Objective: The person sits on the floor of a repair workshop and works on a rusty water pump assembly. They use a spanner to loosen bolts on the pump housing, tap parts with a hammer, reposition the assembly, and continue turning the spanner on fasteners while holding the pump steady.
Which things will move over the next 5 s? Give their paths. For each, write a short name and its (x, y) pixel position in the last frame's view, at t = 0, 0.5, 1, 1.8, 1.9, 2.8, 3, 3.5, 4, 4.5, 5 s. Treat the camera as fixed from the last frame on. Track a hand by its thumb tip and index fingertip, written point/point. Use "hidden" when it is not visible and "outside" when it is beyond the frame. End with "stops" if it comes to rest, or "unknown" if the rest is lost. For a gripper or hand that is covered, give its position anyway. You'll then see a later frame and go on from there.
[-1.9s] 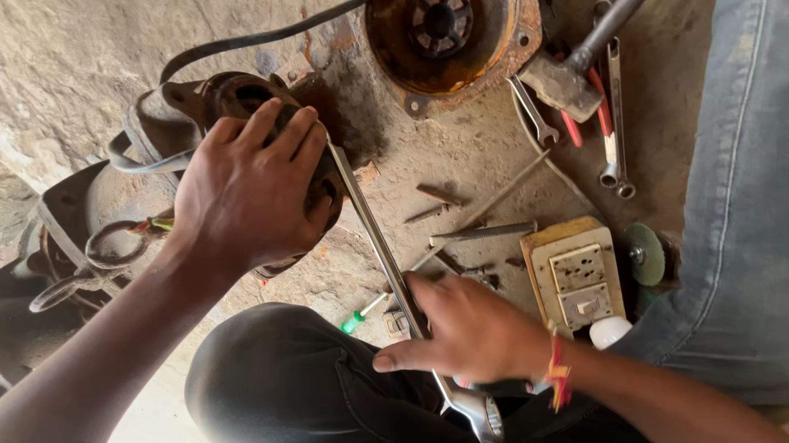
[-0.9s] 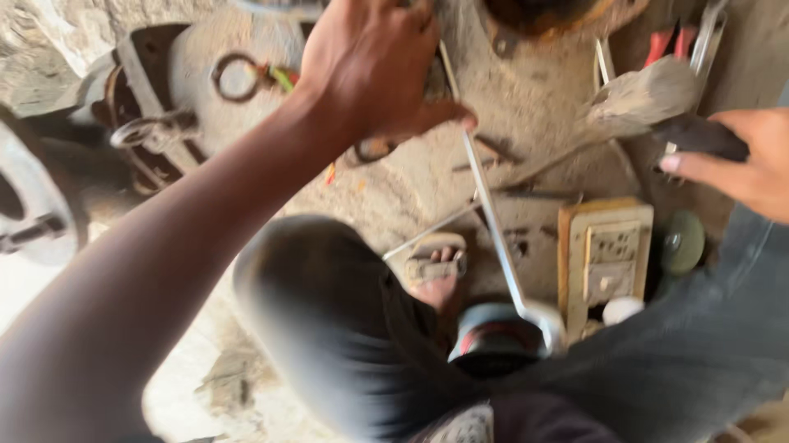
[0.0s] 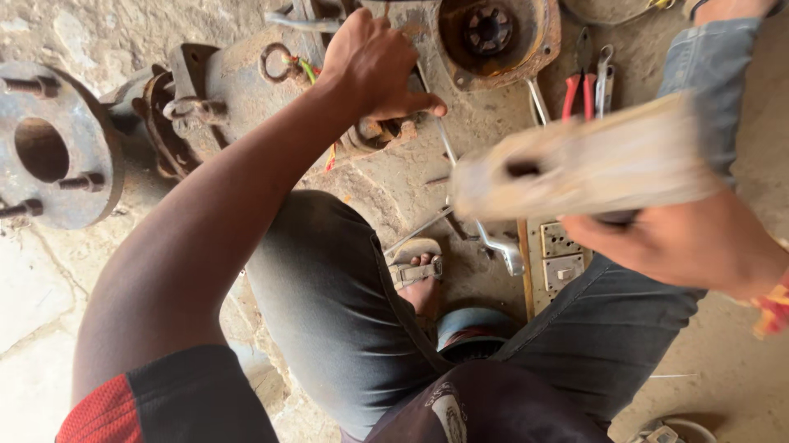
long silver offset ring spanner: (452, 162) (444, 153) (458, 174) (458, 186) (457, 183) (457, 187) (448, 182) (450, 174) (447, 173) (452, 169) (435, 168)
heavy hammer with dark handle: (610, 185) (674, 67) (742, 100) (561, 194) (593, 180) (539, 205) (572, 197) (540, 203) (530, 195) (677, 134) (523, 129)
rusty water pump assembly: (253, 105) (240, 90) (255, 114) (253, 114) (251, 112) (251, 117) (243, 109) (243, 102) (239, 103) (234, 97) (205, 95)
left hand: (443, 117)/(378, 86) (435, 109)/(364, 81) (448, 126)/(379, 100) (446, 134)/(385, 101) (446, 137)/(385, 101) (437, 137)/(393, 90) (428, 139)/(385, 96) (425, 133)/(384, 87) (400, 98)/(387, 81) (383, 86)/(367, 92) (369, 86)/(357, 75)
right hand: (556, 226)/(553, 199) (556, 157)/(550, 140) (579, 172)/(581, 168) (545, 204)/(559, 186) (564, 203)/(579, 189) (529, 220)/(526, 205) (565, 217)/(559, 182) (530, 217)/(537, 198) (526, 209)/(534, 194) (545, 177)/(552, 171) (508, 141)/(533, 132)

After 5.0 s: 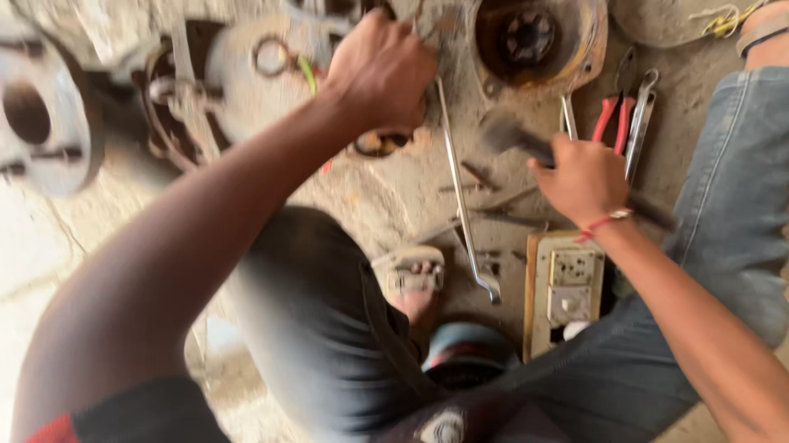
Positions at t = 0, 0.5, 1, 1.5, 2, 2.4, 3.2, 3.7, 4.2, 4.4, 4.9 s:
long silver offset ring spanner: (457, 187) (454, 185) (462, 188) (478, 160) (462, 168) (463, 165) (456, 165) (458, 185) (456, 190) (457, 187) (462, 195)
heavy hammer with dark handle: (549, 158) (503, 150) (512, 153) stops
rusty water pump assembly: (247, 89) (235, 109) (236, 104) (236, 107) (231, 101) (232, 97) (232, 106) (236, 104) (239, 121) (236, 131) (231, 140)
left hand: (405, 99)/(395, 86) (411, 101)/(427, 63) (390, 83)/(391, 43) (386, 86)/(393, 53) (381, 88)/(394, 55) (380, 89)/(395, 57) (398, 100)/(415, 67) (408, 97)/(417, 66) (64, 65)/(62, 43) (53, 115)/(56, 104) (43, 124)/(50, 120)
right hand: (532, 166)/(559, 161) (469, 151)/(459, 149) (449, 157)/(444, 172) (472, 143)/(465, 166) (459, 155)/(454, 178) (460, 151)/(455, 176) (445, 155)/(447, 179) (460, 173)/(460, 208) (485, 239)/(492, 274) (483, 241)/(490, 274) (478, 248)/(483, 275)

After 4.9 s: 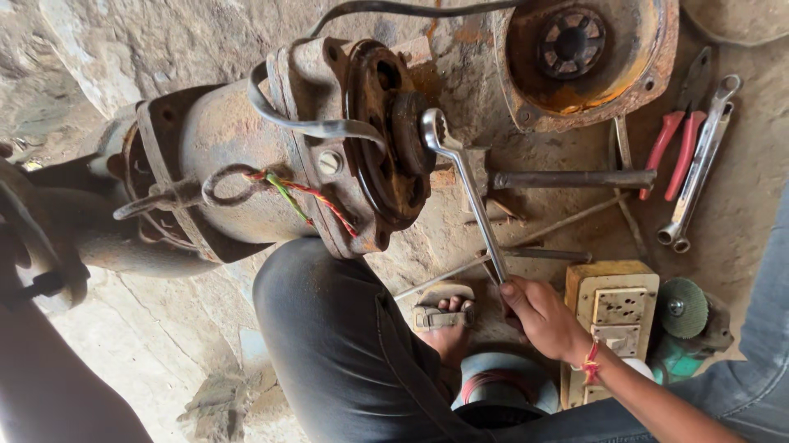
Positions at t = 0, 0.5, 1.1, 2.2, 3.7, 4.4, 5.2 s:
long silver offset ring spanner: (483, 221) (497, 287) outside (664, 103) outside hidden hidden
rusty water pump assembly: (222, 172) (262, 148) (266, 105) (249, 143) (293, 207) (325, 169) hidden
left hand: (12, 193)/(20, 187) (17, 149)/(32, 151) (10, 44)/(37, 65) (448, 73)/(396, 42) (425, 106)/(412, 97) (415, 78)/(361, 39) outside
right hand: (505, 289)/(512, 310) (506, 354)/(495, 397) outside (624, 129)/(635, 140) outside unknown

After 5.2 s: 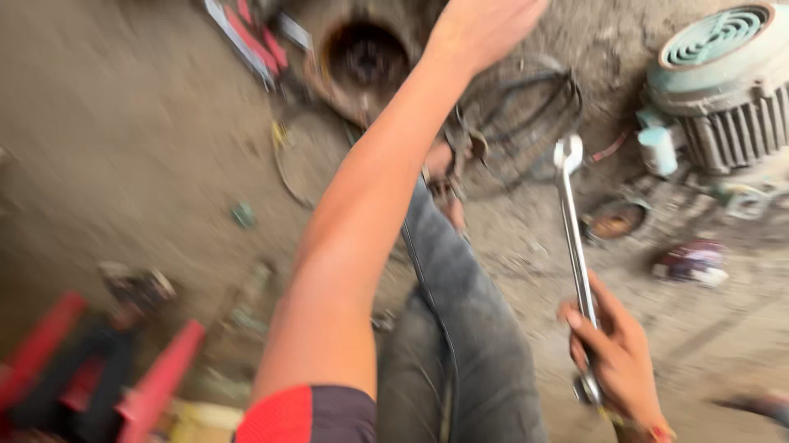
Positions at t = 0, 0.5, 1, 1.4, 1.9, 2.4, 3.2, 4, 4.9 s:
long silver offset ring spanner: (577, 265) (484, 195) (498, 84) (472, 82) (487, 82) (491, 59) (499, 65) (497, 72) (519, 58)
left hand: (513, 22)/(519, 13) (461, 117)/(431, 92) (458, 40)/(424, 8) (440, 30)/outside (460, 36)/outside (516, 46)/(501, 69) (518, 76)/(522, 89) (493, 78)/(495, 84) (515, 70)/(515, 74)
right hand: (572, 316)/(580, 272) (499, 254)/(490, 200) (524, 135)/(509, 85) (495, 145)/(499, 107) (510, 146)/(519, 167) (512, 132)/(533, 133) (505, 123)/(513, 117) (506, 142)/(516, 137) (537, 173)/(543, 166)

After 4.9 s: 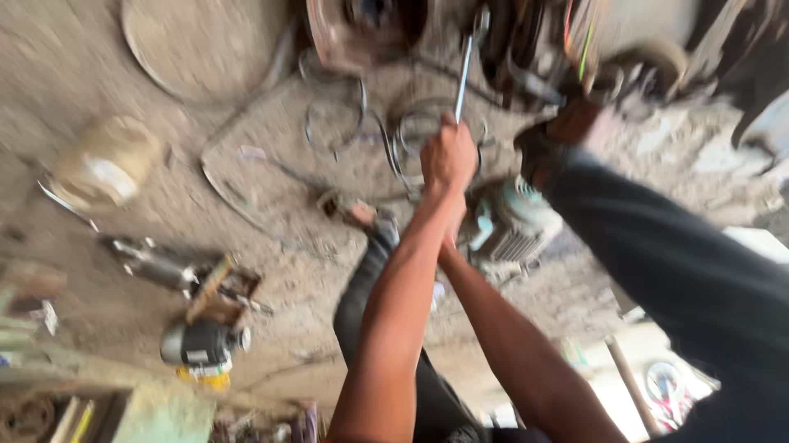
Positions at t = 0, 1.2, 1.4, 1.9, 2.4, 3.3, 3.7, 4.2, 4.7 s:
long silver offset ring spanner: (457, 121) (428, 117) (461, 125) (487, 134) (494, 136) (474, 108) (467, 89) (468, 130) (482, 129)
left hand: (458, 132)/(452, 132) (435, 135)/(423, 143) (464, 136)/(455, 118) (488, 107)/(474, 62) (494, 120)/(479, 74) (473, 130)/(464, 107) (461, 92)/(459, 93) (469, 161)/(459, 154) (481, 203)/(468, 166)
right hand: (407, 205)/(411, 201) (407, 182)/(414, 174) (446, 193)/(443, 194) (475, 204)/(464, 202) (485, 215)/(478, 209) (438, 177)/(440, 170) (459, 120)/(464, 117) (460, 84)/(466, 95) (485, 73)/(480, 89)

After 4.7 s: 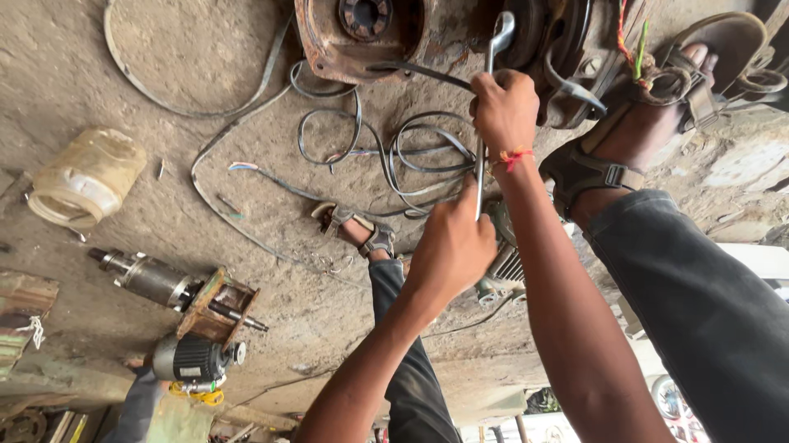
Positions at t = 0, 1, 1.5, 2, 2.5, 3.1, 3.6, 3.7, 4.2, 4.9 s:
long silver offset ring spanner: (482, 135) (428, 129) (474, 144) (469, 140) (475, 135) (417, 120) (482, 134) (486, 131) (454, 120) (463, 137)
left hand: (480, 216)/(467, 176) (449, 166)/(433, 154) (481, 225)/(468, 228) (474, 217)/(457, 224) (482, 226)/(467, 219) (429, 171)/(418, 179) (487, 227)/(468, 233) (489, 224)/(469, 239) (447, 160)/(438, 161) (466, 219)/(458, 234)
right hand: (485, 76)/(480, 94) (422, 138)/(433, 140) (465, 154)/(474, 160) (461, 126)/(458, 151) (465, 149)/(476, 159) (412, 147)/(420, 144) (471, 136)/(487, 156) (477, 130)/(491, 149) (441, 127)/(452, 131) (450, 146)/(466, 162)

